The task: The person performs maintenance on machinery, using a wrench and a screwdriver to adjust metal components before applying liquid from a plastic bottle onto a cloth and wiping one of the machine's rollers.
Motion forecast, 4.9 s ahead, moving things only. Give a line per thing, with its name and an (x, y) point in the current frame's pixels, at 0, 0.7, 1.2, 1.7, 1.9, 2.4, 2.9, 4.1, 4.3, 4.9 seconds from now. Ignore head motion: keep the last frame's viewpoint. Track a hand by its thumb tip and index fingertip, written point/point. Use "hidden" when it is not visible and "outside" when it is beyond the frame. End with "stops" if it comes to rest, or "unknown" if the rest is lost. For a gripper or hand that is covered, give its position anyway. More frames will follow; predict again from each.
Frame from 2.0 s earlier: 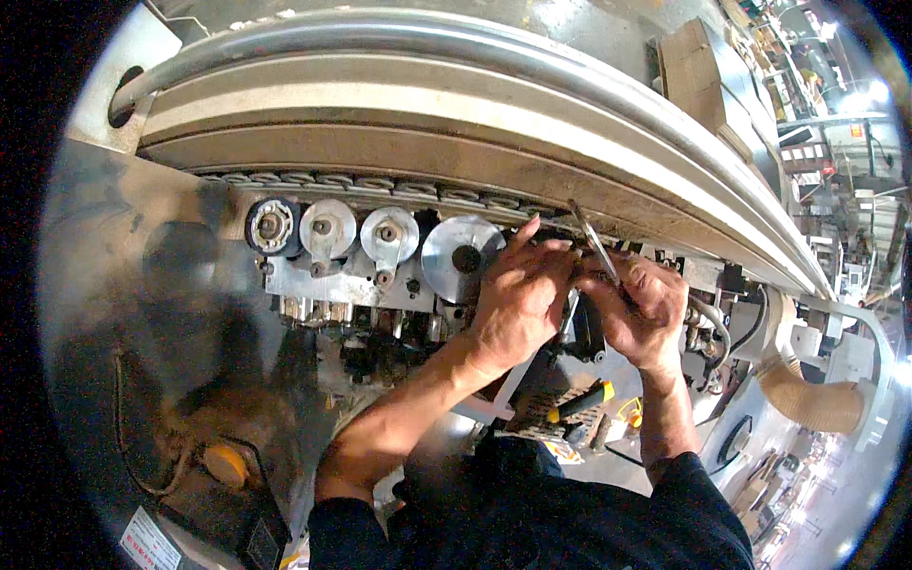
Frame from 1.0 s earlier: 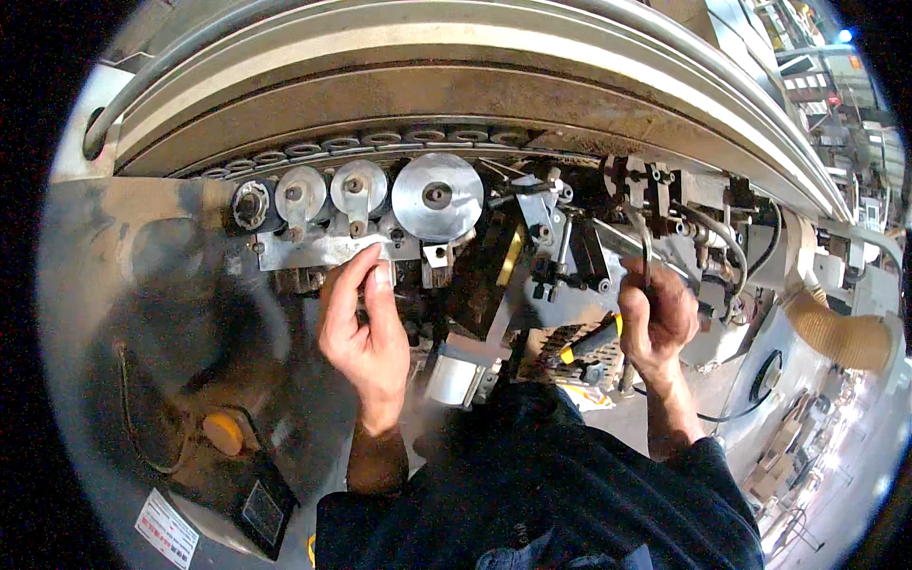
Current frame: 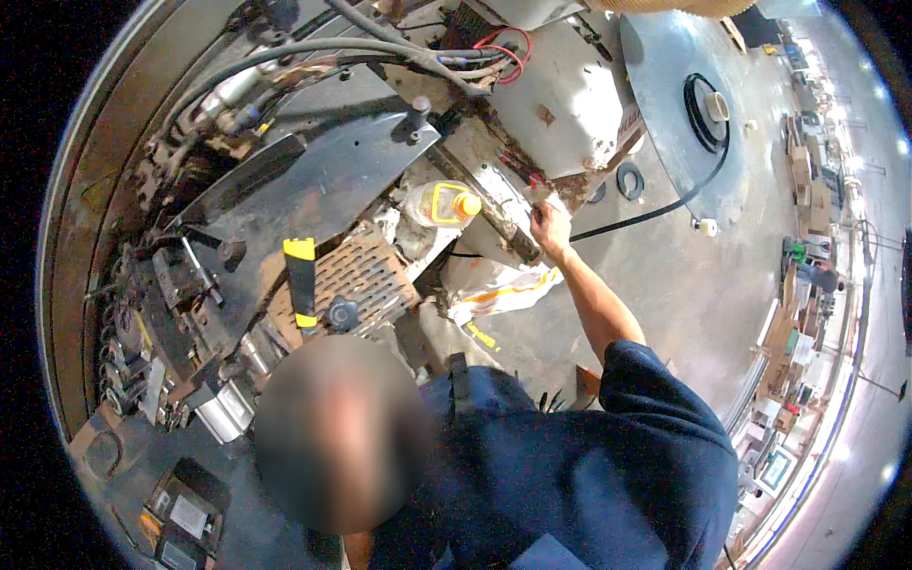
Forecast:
black and yellow utility knife: (302, 288) (302, 288) (313, 326) (159, 405) (170, 389) (168, 362) (162, 360) (144, 360) stops
left hand: (358, 384)/(353, 373) (341, 399)/(331, 391) (317, 366)/(311, 363) (180, 436)/(172, 417) (161, 385)/(157, 373) (161, 349)/(164, 338) (161, 347)/(162, 336) (140, 355)/(143, 344) stops
right hand: (533, 214)/(536, 211) (516, 190)/(519, 174) (341, 302)/(288, 305) (175, 413)/(144, 411) (179, 409)/(152, 393) (171, 386)/(152, 371) (163, 385)/(147, 370) (141, 381)/(131, 376) stops

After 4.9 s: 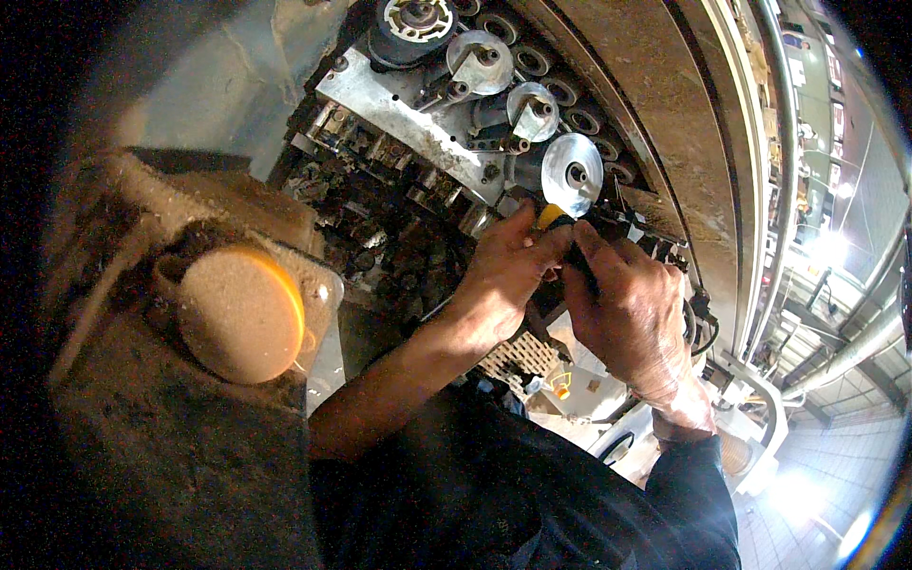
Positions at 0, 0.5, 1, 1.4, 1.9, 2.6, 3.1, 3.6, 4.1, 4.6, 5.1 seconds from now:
black and yellow utility knife: (566, 235) (567, 237) (565, 234) (565, 231) (566, 232) (568, 313) (593, 273) (588, 232) (582, 236) stops
right hand: (581, 274)/(580, 227) (579, 273)/(579, 228) (575, 273)/(578, 230) (577, 271)/(581, 226) (573, 270)/(582, 223) (595, 352)/(595, 319) (601, 308)/(608, 257) (601, 266)/(600, 224) (596, 271)/(596, 227) stops

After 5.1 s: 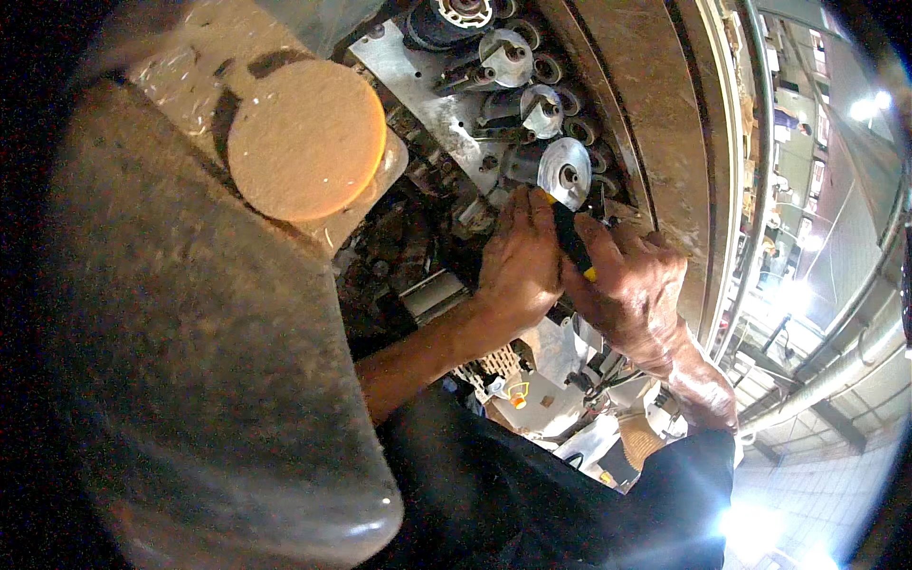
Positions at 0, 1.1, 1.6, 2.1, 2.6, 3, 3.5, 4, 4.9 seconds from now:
right hand: (576, 261)/(584, 217) (571, 263)/(582, 220) (564, 259)/(578, 237) (578, 262)/(586, 217) (581, 251)/(588, 215) (581, 257)/(590, 217) (591, 256)/(592, 226) (580, 265)/(586, 224) (575, 260)/(591, 240)

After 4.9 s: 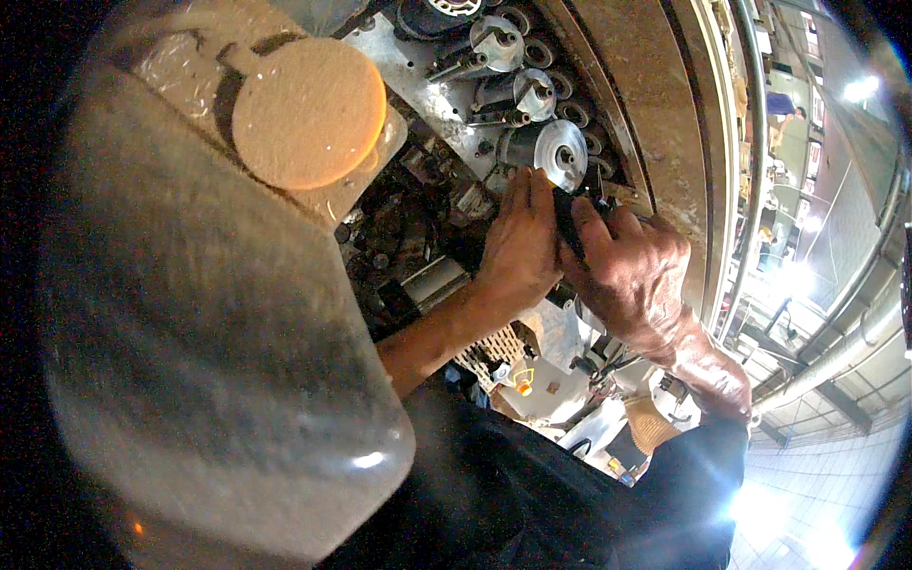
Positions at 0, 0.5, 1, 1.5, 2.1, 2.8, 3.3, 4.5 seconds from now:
black and yellow utility knife: (564, 215) (563, 216) (583, 226) (436, 192) (401, 169) (389, 74) (401, 56) (398, 72)
left hand: (559, 239)/(534, 171) (560, 240)/(537, 172) (557, 230)/(532, 161) (443, 216)/(423, 182) (393, 206)/(392, 141) (401, 98)/(379, 54) (409, 100)/(379, 44) (410, 114)/(376, 65)
right hand: (576, 241)/(590, 220) (577, 243)/(590, 218) (583, 252)/(605, 219) (510, 285)/(537, 213) (539, 250)/(569, 193) (453, 26)/outside (454, 26)/outside (436, 16)/outside

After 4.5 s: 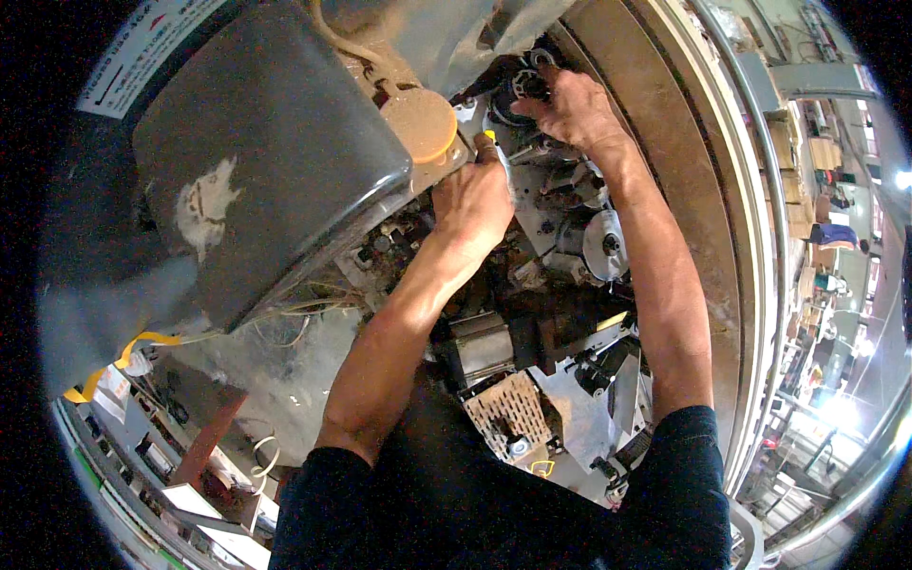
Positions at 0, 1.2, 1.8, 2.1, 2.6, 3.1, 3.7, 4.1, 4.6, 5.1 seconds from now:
left hand: (490, 185)/(470, 139) (487, 166)/(479, 128) (494, 181)/(481, 137) (495, 176)/(483, 135) (500, 178)/(481, 140) (492, 174)/(477, 124) (501, 175)/(491, 137) (492, 176)/(483, 137) (493, 170)/(478, 120) (493, 168)/(478, 125)

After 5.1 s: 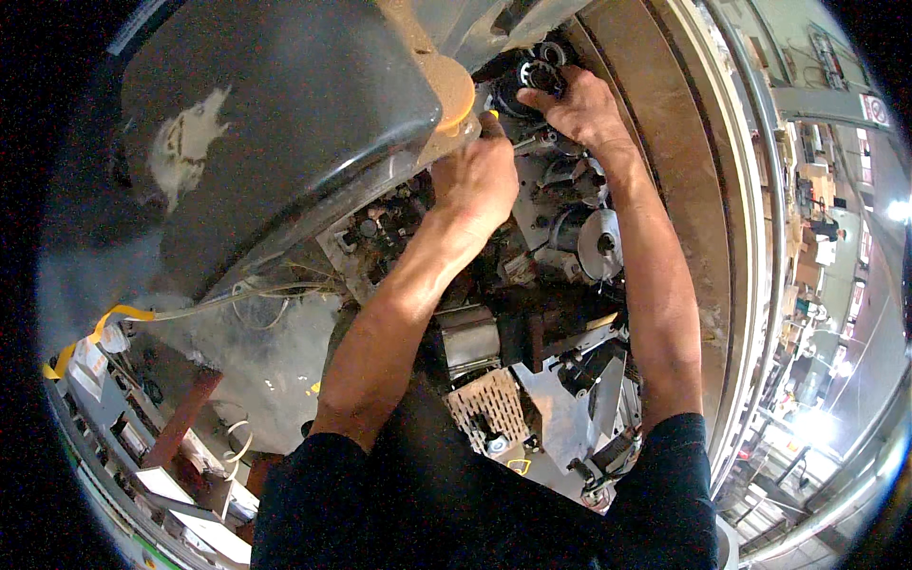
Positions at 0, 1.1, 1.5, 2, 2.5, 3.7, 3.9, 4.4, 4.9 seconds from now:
black and yellow utility knife: (492, 124) (501, 125) (472, 130) (472, 123) (493, 129) stops
black roller with spoked metal top: (534, 81) (537, 82) (509, 74) (519, 67) (532, 85) stops
left hand: (493, 156)/(482, 111) (497, 154)/(488, 111) (492, 167)/(488, 159) (485, 157)/(484, 127) (502, 162)/(481, 116) (502, 160)/(493, 129) (501, 159)/(492, 123) (498, 154)/(490, 120) (496, 159)/(484, 118)
right hand: (525, 97)/(554, 80) (543, 106)/(543, 58) (536, 122)/(533, 86) (514, 104)/(535, 97) (515, 93)/(552, 60) (522, 90)/(552, 71) (516, 88)/(548, 72) (519, 95)/(547, 64) (530, 102)/(547, 56)

